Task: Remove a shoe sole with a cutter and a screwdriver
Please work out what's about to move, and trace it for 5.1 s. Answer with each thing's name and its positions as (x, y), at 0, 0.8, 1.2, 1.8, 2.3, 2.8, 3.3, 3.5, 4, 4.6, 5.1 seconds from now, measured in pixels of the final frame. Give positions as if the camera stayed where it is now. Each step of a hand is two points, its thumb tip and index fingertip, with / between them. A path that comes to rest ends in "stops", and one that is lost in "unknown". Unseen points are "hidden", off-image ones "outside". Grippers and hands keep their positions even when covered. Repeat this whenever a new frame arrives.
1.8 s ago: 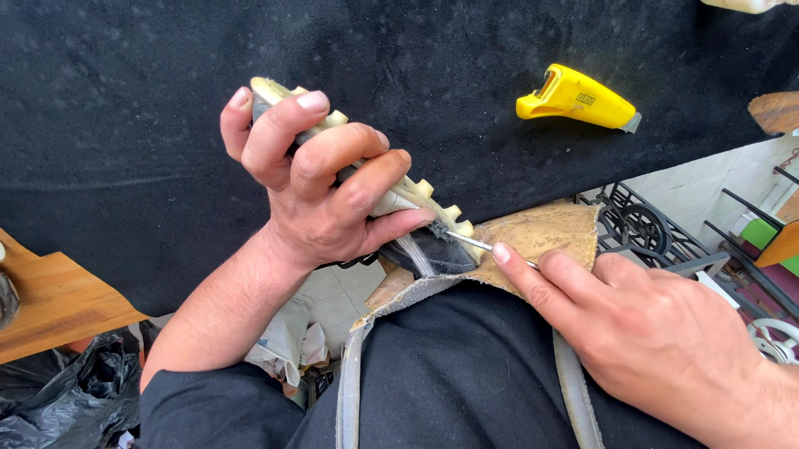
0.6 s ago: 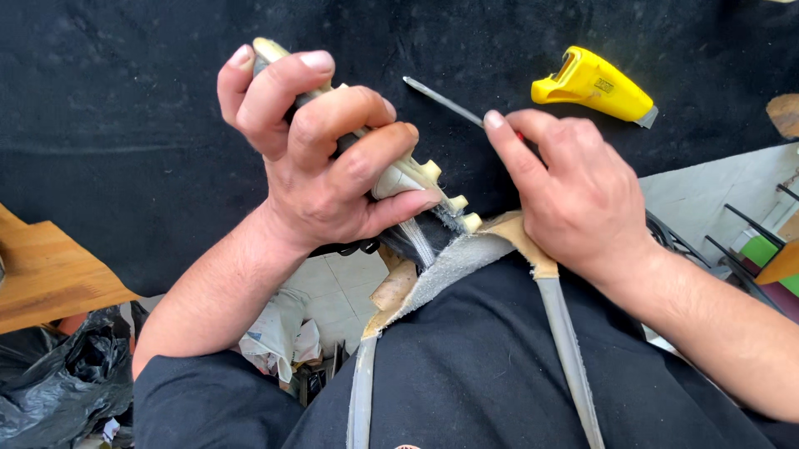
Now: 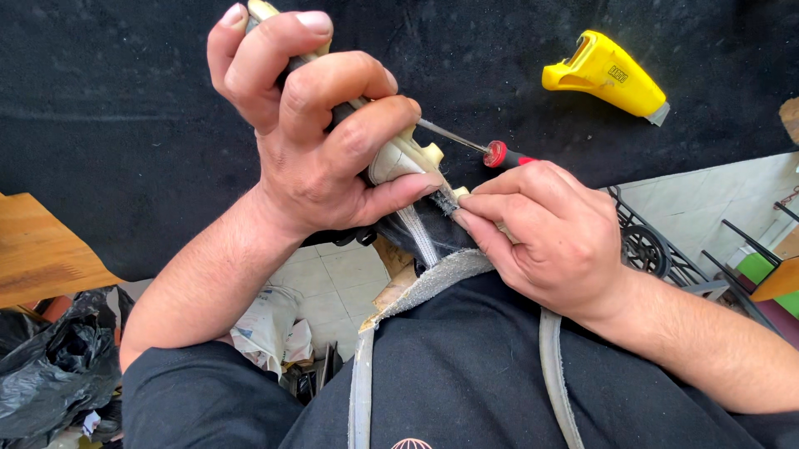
black and white soccer cleat with cream sole: (372, 137) (390, 143) (381, 142) (396, 162) (398, 163) (413, 179) (423, 185) (437, 187) (449, 189) (442, 188) (420, 173)
screwdriver with red and black handle: (496, 155) (496, 155) (496, 155) (496, 155) (496, 155) (498, 162) (560, 190) (552, 189) (546, 195) (534, 193) (485, 172)
left hand: (420, 194)/(411, 111) (427, 196)/(415, 110) (439, 193)/(413, 111) (487, 223)/(372, 131) (452, 212)/(357, 129) (447, 218)/(373, 140) (461, 217)/(382, 137) (466, 214)/(402, 146) (471, 180)/(421, 136) (443, 189)/(411, 146) (449, 177)/(418, 138)
right hand: (458, 208)/(466, 205) (489, 190)/(497, 147) (456, 219)/(458, 197) (465, 228)/(466, 195) (474, 244)/(468, 198) (509, 182)/(526, 159) (581, 214)/(576, 176) (574, 211)/(567, 179) (568, 216)/(557, 187) (523, 216)/(530, 202) (468, 198)/(468, 188)

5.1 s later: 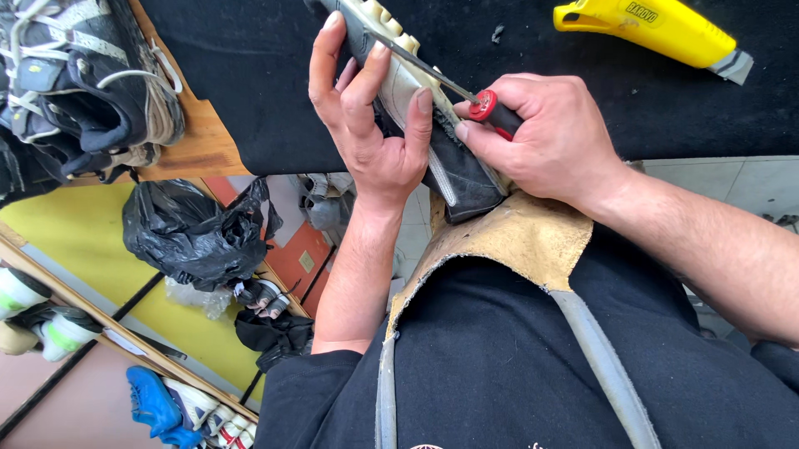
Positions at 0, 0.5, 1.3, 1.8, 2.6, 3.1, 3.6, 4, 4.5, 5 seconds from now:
black and white soccer cleat with cream sole: (404, 90) (406, 88) (403, 92) (388, 87) (369, 31) (359, 18) (344, 28) (325, 30) (326, 23) (348, 21)
screwdriver with red and black handle: (483, 105) (478, 86) (525, 114) (592, 191) (582, 226) (580, 228) (584, 241) (568, 250) (586, 270) (567, 266)
left hand: (422, 94)/(383, 52) (421, 93)/(383, 50) (422, 96)/(378, 54) (380, 63)/outside (366, 22)/outside (359, 18)/outside (346, 41)/(367, 6) (335, 32)/(357, 8) (327, 25)/outside (347, 26)/outside
right hand: (459, 125)/(463, 117) (454, 103)/(475, 111) (502, 147)/(503, 104) (599, 192)/(566, 162) (580, 207)/(543, 170) (581, 208)/(538, 169) (570, 247)/(523, 189) (575, 275)/(497, 192) (571, 284)/(539, 213) (550, 278)/(519, 209)

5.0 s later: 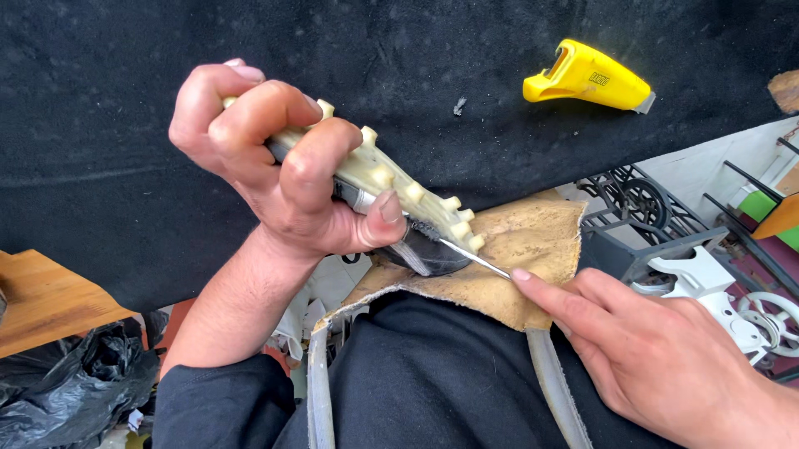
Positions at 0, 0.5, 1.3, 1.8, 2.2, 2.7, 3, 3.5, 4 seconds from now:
black and white soccer cleat with cream sole: (358, 182) (358, 175) (355, 177) (371, 211) (367, 204) (370, 198) (370, 199) (380, 210) (410, 235)
screwdriver with red and black handle: (552, 297) (559, 293) (554, 297) (556, 325) (569, 314) (567, 321) (561, 322) (676, 277) hidden
left hand: (379, 202)/(345, 137) (375, 195)/(346, 135) (379, 195)/(346, 134) (388, 203)/(349, 137) (439, 227)/(368, 161) (440, 228)/(364, 150) (439, 229)/(371, 154) (423, 219)/(367, 167) (422, 237)/(375, 210)
right hand: (574, 334)/(521, 276) (589, 333)/(537, 279) (608, 340)/(522, 277) (584, 328)/(511, 279) (566, 305)/(521, 266) (567, 308)/(530, 266) (563, 309)/(524, 267) (641, 225)/(641, 174) (618, 41)/(618, 40)

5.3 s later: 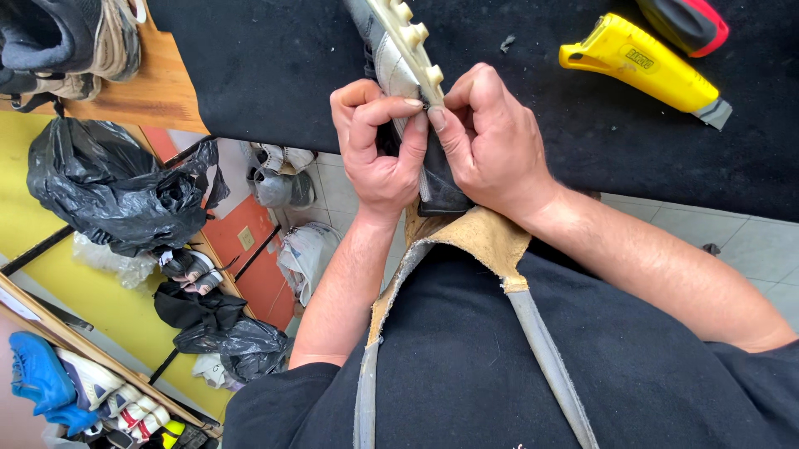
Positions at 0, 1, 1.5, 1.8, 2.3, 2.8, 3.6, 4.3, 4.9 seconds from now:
black and white soccer cleat with cream sole: (407, 77) (406, 84) (415, 89) (399, 83) (418, 183) (428, 205) (392, 114) (407, 111) (414, 103)
left hand: (421, 113)/(414, 107) (420, 114)/(412, 105) (436, 119)/(453, 76) (466, 133)/(439, 106) (465, 196)/(455, 150) (456, 201)/(447, 166) (426, 159)/(358, 79) (426, 138)/(364, 70) (441, 140)/(425, 128)
right hand: (436, 110)/(457, 107) (444, 132)/(454, 115) (437, 160)/(450, 98) (451, 167)/(452, 96) (471, 215)/(451, 155) (479, 221)/(464, 168) (434, 212)/(430, 132) (443, 191)/(438, 124) (452, 185)/(457, 150)

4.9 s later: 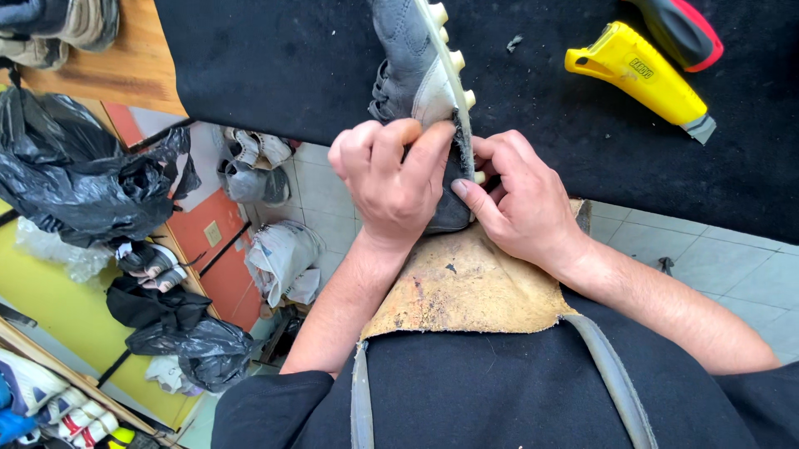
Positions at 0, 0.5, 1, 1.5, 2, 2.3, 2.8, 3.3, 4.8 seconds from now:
black and white soccer cleat with cream sole: (428, 94) (415, 100) (416, 97) (417, 100) (420, 99) (420, 96) (418, 91) (417, 88) (427, 77)
yellow utility cutter: (640, 77) (640, 77) (640, 77) (640, 77) (640, 77) (640, 77) (637, 73) (777, 212) (554, 186)
left hand: (454, 133)/(440, 119) (450, 153)/(440, 145) (445, 149)/(439, 141) (451, 147)/(442, 128) (448, 130)/(437, 122) (448, 122)/(442, 120) (445, 117)/(440, 118) (442, 114)/(439, 123) (462, 121)/(450, 126)
right hand: (459, 181)/(465, 146) (443, 190)/(462, 146) (444, 193)/(461, 146) (439, 193)/(465, 165) (442, 189)/(468, 168) (446, 190)/(469, 167) (615, 118)/(661, 60) (789, 191)/(782, 185) (502, 157)/(505, 134)

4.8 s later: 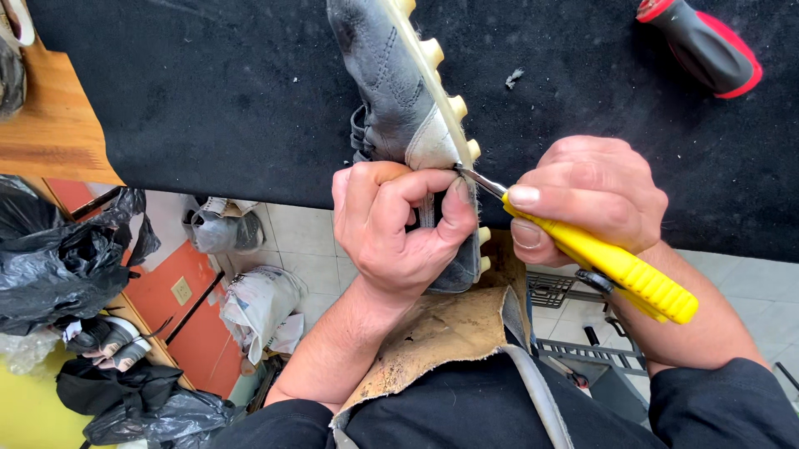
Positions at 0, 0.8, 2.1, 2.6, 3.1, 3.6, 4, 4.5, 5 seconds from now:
black and white soccer cleat with cream sole: (412, 131) (422, 130) (421, 131) (427, 131) (427, 131) (427, 132) (432, 132) (433, 134) (429, 144)
yellow utility cutter: (587, 252) (584, 262) (587, 266) (589, 264) (588, 261) (582, 265) (584, 269) (585, 268) (599, 277)
left hand: (462, 181)/(445, 187) (466, 184)/(449, 186) (466, 185)/(452, 189) (470, 186)/(453, 190) (470, 192)/(450, 190) (470, 192)/(450, 189) (469, 192)/(449, 188) (460, 198)/(448, 189) (468, 198)/(459, 192)
right hand: (520, 226)/(520, 195) (512, 226)/(517, 201) (514, 233)/(516, 204) (518, 229)/(520, 201) (515, 228)/(520, 203) (514, 231)/(519, 206) (517, 231)/(525, 207) (521, 232)/(529, 210) (537, 238)/(548, 219)

